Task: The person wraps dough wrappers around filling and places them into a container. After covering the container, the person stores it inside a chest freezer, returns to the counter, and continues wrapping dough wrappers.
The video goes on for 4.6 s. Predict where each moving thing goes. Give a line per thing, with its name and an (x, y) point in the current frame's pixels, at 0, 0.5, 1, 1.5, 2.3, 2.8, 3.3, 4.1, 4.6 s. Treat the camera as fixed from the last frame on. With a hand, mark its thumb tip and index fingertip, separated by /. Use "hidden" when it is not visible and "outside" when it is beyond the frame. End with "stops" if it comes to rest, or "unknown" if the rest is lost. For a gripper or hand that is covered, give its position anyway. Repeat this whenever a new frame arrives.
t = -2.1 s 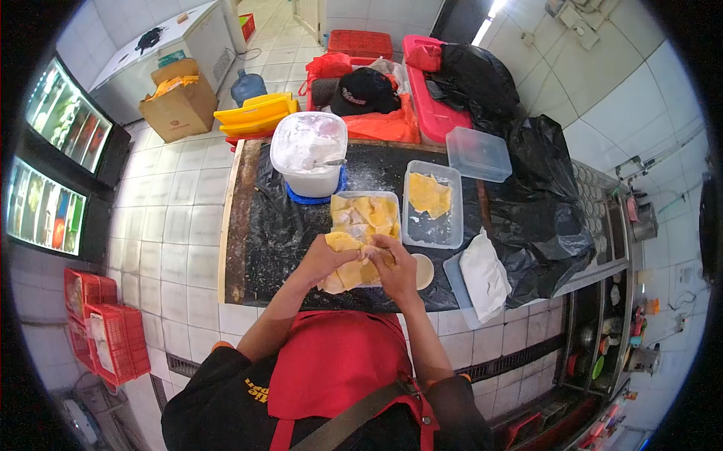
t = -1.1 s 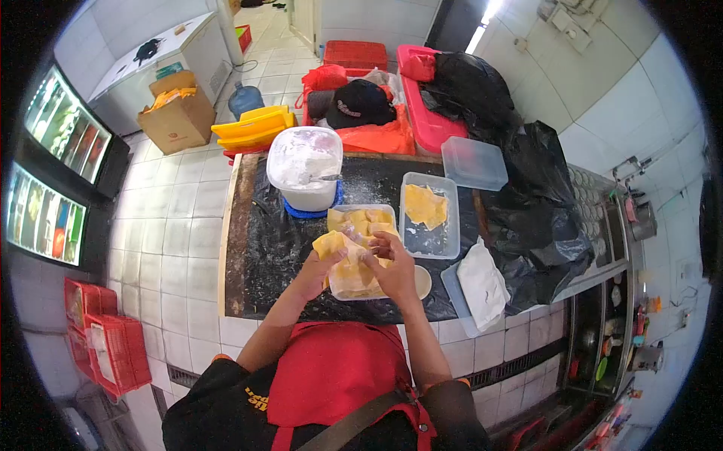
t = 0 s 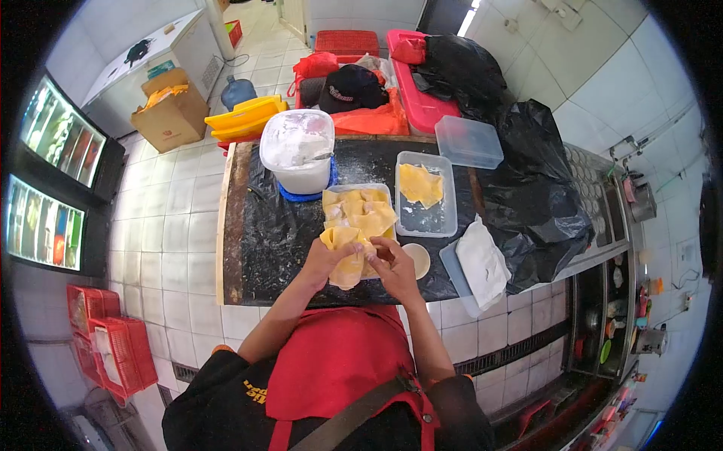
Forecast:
stack of yellow dough wrappers: (342, 246) (342, 257) (335, 255) (344, 231) (343, 238) (351, 251) (344, 244) (352, 236) (355, 241)
left hand: (358, 246)/(354, 233) (364, 266)/(365, 251) (323, 233)/(338, 227) (360, 238)/(359, 226) (357, 241)/(355, 230) (370, 263)/(359, 223) (351, 254)/(346, 245) (363, 239)/(361, 230) (372, 250)/(366, 229)
right hand: (371, 255)/(370, 242) (375, 244)/(377, 234) (374, 217)/(380, 201) (386, 252)/(393, 244) (369, 255)/(372, 241) (374, 251)/(376, 237) (368, 231)/(369, 217) (396, 253)/(405, 244) (393, 258)/(391, 242)

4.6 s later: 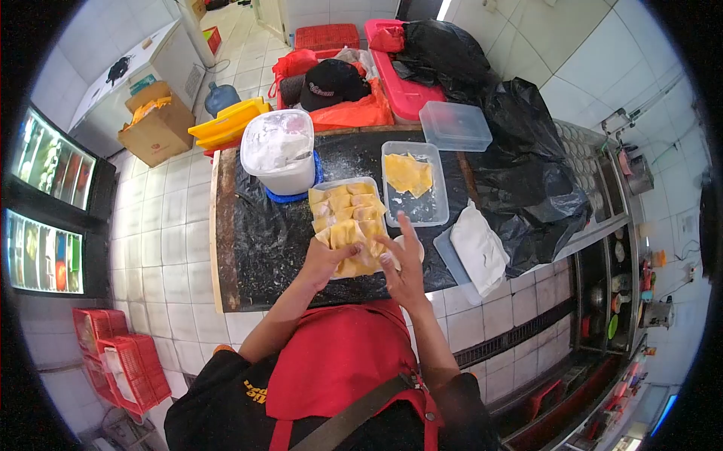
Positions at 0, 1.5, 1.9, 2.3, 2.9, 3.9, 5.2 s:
stack of yellow dough wrappers: (342, 239) (342, 265) (251, 294) (218, 276) (207, 260) (237, 243) (241, 253)
metal spoon: (300, 158) (300, 158) (298, 135) (275, 121) (286, 138) (386, 207) (291, 154)
left hand: (360, 246)/(354, 226) (348, 267)/(346, 266) (237, 277)/(226, 253) (214, 273)/(221, 260) (200, 257)/(205, 256) (224, 238)/(229, 229) (229, 244)/(234, 238)
right hand: (382, 253)/(379, 237) (361, 239)/(360, 217) (297, 143)/(300, 129) (265, 122)/(276, 121) (279, 135)/(281, 139) (397, 211)/(401, 210) (392, 154)/(395, 141)

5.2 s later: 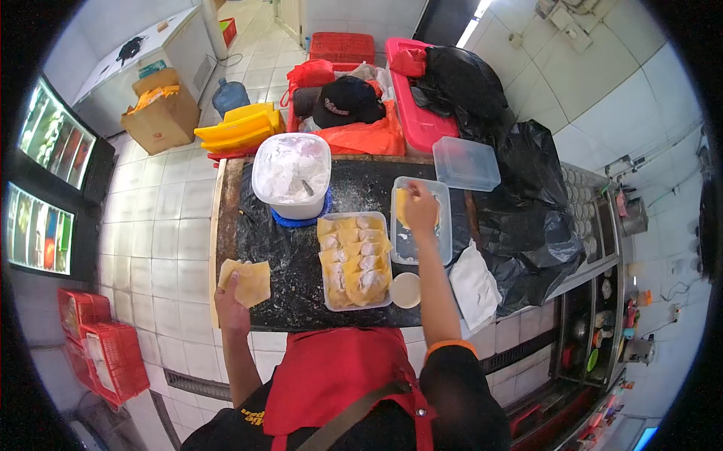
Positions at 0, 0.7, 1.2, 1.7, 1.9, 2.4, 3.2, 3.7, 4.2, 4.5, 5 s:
stack of yellow dough wrappers: (247, 282) (254, 258) (256, 257) (262, 264) (261, 271) (371, 246) (334, 263) (355, 285) (348, 277) (352, 275) (328, 290)
pile of yellow dough wrappers: (404, 206) (413, 212) (408, 213) (407, 214) (407, 217) (386, 236) hidden hidden hidden hidden hidden
left hand: (236, 272)/(241, 264) (242, 249)/(248, 242) (246, 247)/(252, 240) (249, 255)/(255, 246) (237, 269)/(250, 251) (358, 234)/(385, 220) (339, 251)/(339, 245) (370, 285)/(360, 269) (365, 282)/(356, 267) (370, 283)/(364, 266) (346, 281)/(342, 268)
right hand: (406, 192)/(411, 180) (431, 217)/(432, 206) (414, 213)/(416, 198) (411, 206)/(413, 186) (412, 211)/(412, 194) (401, 233)/(405, 204) (423, 289)/(427, 272) (412, 297)/(403, 283) (380, 287)/(380, 270) (374, 277)/(375, 255) (351, 224)/(350, 209)

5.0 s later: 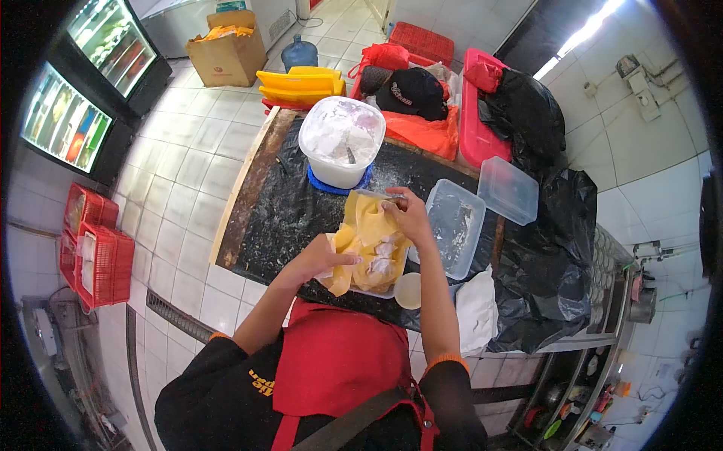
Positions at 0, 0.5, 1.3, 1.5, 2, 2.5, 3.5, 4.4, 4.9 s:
stack of yellow dough wrappers: (338, 262) (349, 242) (377, 245) (377, 247) (370, 245) (336, 264) (377, 243) (383, 255) (366, 252)
left hand: (358, 258)/(359, 245) (342, 229)/(358, 222) (393, 256)/(391, 237) (396, 261)/(393, 233) (382, 259)/(374, 210) (357, 267)/(355, 234) (397, 252)/(397, 235) (395, 264)/(395, 240) (378, 263)/(376, 219)
right hand: (383, 206)/(386, 191) (380, 228)/(389, 209) (417, 287)/(418, 279) (405, 273)/(403, 253) (392, 264)/(401, 248) (382, 220)/(389, 204) (408, 260)/(420, 243) (413, 265)/(409, 248) (393, 261)/(404, 245)

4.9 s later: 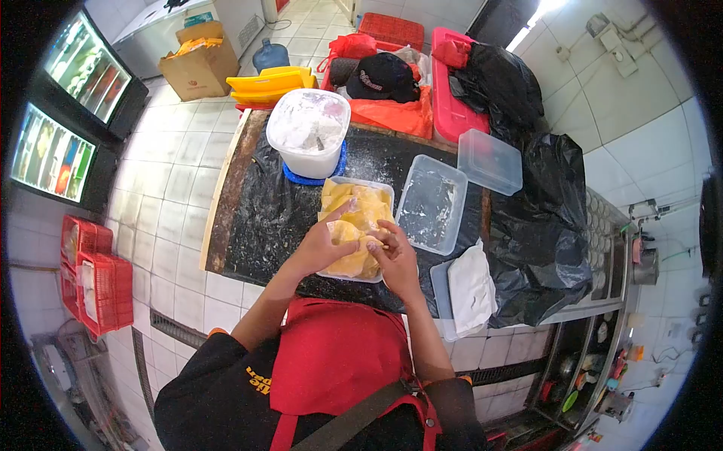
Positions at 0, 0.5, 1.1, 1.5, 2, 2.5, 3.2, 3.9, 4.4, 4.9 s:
stack of yellow dough wrappers: (343, 236) (298, 264) (340, 222) (346, 217) (363, 233) (355, 267) (349, 241) hidden hidden hidden
metal spoon: (320, 142) (320, 142) (320, 142) (320, 142) (320, 142) (320, 142) (320, 142) hidden hidden (302, 107)
left hand: (357, 246)/(350, 202) (310, 251)/(305, 226) (354, 229)/(350, 196) (356, 223)/(356, 211) (375, 243)/(361, 198) (351, 263)/(340, 213) (336, 249)/(326, 216) (239, 224)/(234, 207) (226, 205)/(226, 188) (225, 204)/(226, 190)
right hand: (371, 242)/(381, 224) (355, 219)/(362, 203) (366, 243)/(376, 224) (402, 281)/(413, 272) (388, 248)/(390, 230) (363, 263)/(368, 243) (352, 237)/(362, 220) (323, 121)/(322, 121) (312, 106)/(316, 104) (297, 110)/(304, 110)

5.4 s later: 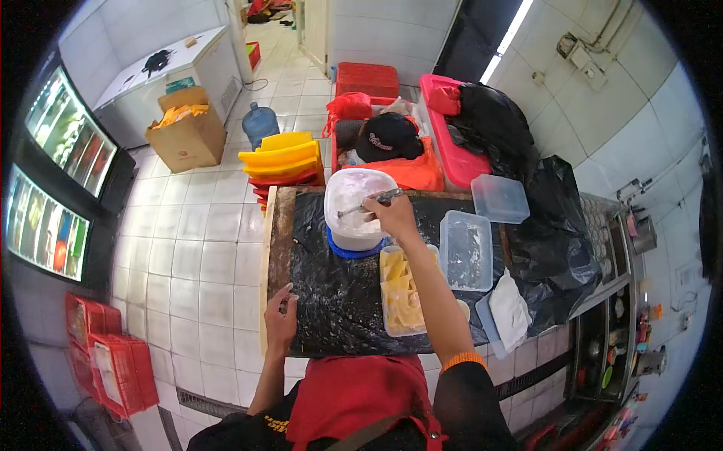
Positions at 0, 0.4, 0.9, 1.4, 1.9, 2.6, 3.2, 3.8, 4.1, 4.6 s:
metal spoon: (368, 204) (378, 211) (434, 256) (453, 274) (437, 258) (399, 212) (447, 260) (439, 248) (426, 205) hidden
left hand: (294, 298)/(289, 284) (310, 300)/(305, 286) (321, 301)/(316, 288) (344, 294)/(340, 280) (325, 305)/(320, 292) (319, 310)/(312, 298) (335, 300)/(331, 287) (325, 305)/(319, 293) (325, 308)/(318, 295) (333, 292)/(329, 280)
right hand: (365, 198)/(366, 198) (376, 207)/(375, 209) (453, 249)/(448, 248) (464, 278)/(462, 276) (444, 259)/(442, 256) (392, 212)/(396, 209) (454, 263)/(453, 261) (443, 245)/(443, 243) (428, 212)/(433, 200) (498, 319)/(503, 314)

